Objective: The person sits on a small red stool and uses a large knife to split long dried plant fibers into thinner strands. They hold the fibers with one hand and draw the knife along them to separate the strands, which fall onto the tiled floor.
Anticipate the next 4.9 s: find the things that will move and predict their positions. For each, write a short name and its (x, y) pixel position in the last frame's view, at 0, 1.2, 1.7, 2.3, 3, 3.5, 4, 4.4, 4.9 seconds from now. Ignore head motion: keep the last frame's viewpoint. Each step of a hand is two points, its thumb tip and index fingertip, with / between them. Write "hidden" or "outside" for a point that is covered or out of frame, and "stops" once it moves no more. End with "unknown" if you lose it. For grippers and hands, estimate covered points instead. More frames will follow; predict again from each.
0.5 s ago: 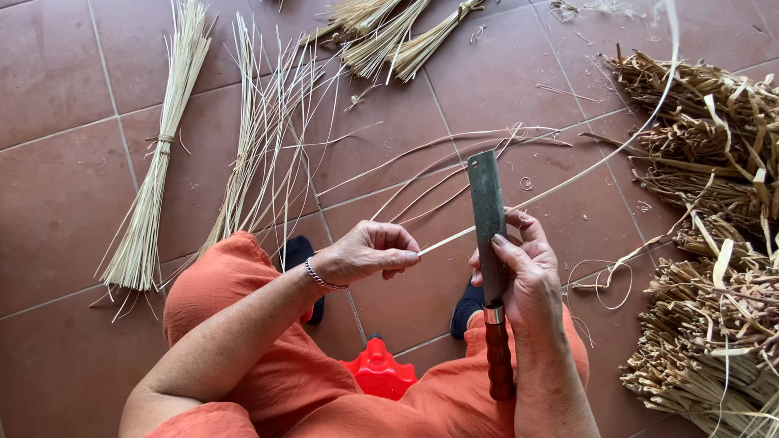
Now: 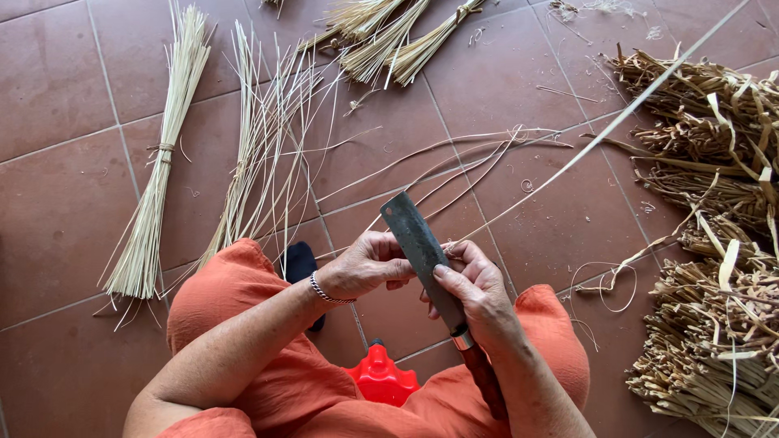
large knife with wooden handle: (447, 301) (507, 301) (510, 296) (476, 284) (518, 283) (553, 288) (473, 295) (495, 296) (536, 305)
long thin fiber strand: (590, 146) (646, 216) (642, 246) (607, 222) (600, 238) (550, 248) (495, 243) (466, 249) (470, 253)
left hand: (414, 265)/(422, 268) (366, 295)/(366, 300) (360, 267)/(367, 255) (420, 240)/(422, 249) (369, 231)/(372, 241) (327, 215)/(332, 222) (418, 233)/(421, 238) (410, 248)/(407, 250) (366, 243)/(365, 248)
right hand: (441, 268)/(437, 254) (514, 270)/(522, 259) (520, 264)/(529, 256) (486, 249)/(491, 241) (535, 253)/(541, 244) (568, 261)/(576, 255) (485, 257)/(490, 250) (507, 263)/(511, 256) (553, 274)/(558, 268)

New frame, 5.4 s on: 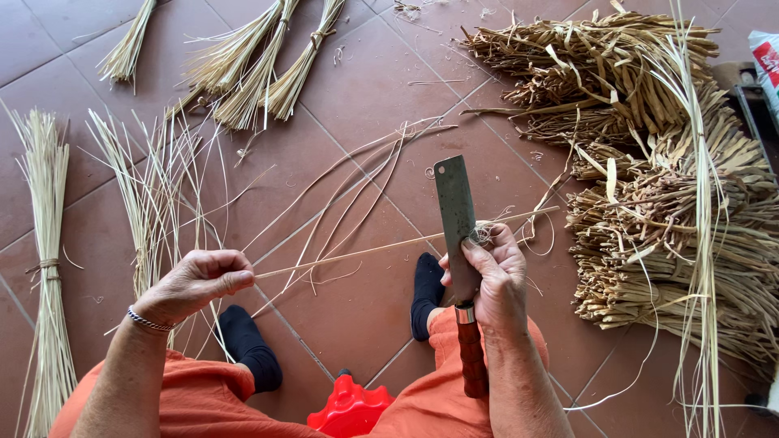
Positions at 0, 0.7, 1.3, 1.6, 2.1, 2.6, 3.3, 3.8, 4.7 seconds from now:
large knife with wooden handle: (463, 274) (521, 246) (448, 229) (424, 260) (362, 272) (366, 275) (351, 273) (316, 276) (332, 325)
long thin fiber strand: (347, 255) (165, 202) (141, 227) hidden hidden hidden hidden hidden hidden
loose bundle of split strands: (152, 231) (152, 231) (152, 231) (152, 231) (152, 231) (163, 229) (184, 230) (151, 198) (589, 78)
left hand: (246, 278)/(251, 282) (150, 219)/(156, 212) (118, 216)/(114, 212) (118, 231)/(103, 241) (221, 258)/(157, 258) (191, 285)/(148, 261) (198, 290)/(190, 292) (161, 259)/(144, 255) (420, 223)/(406, 187)
right hand: (471, 239)/(474, 232) (527, 230)/(526, 231) (440, 226)/(433, 215) (407, 251)/(407, 237) (341, 250)/(347, 245) (341, 257)/(354, 250) (334, 256)/(347, 244) (312, 231)/(318, 228) (500, 125)/(499, 109)

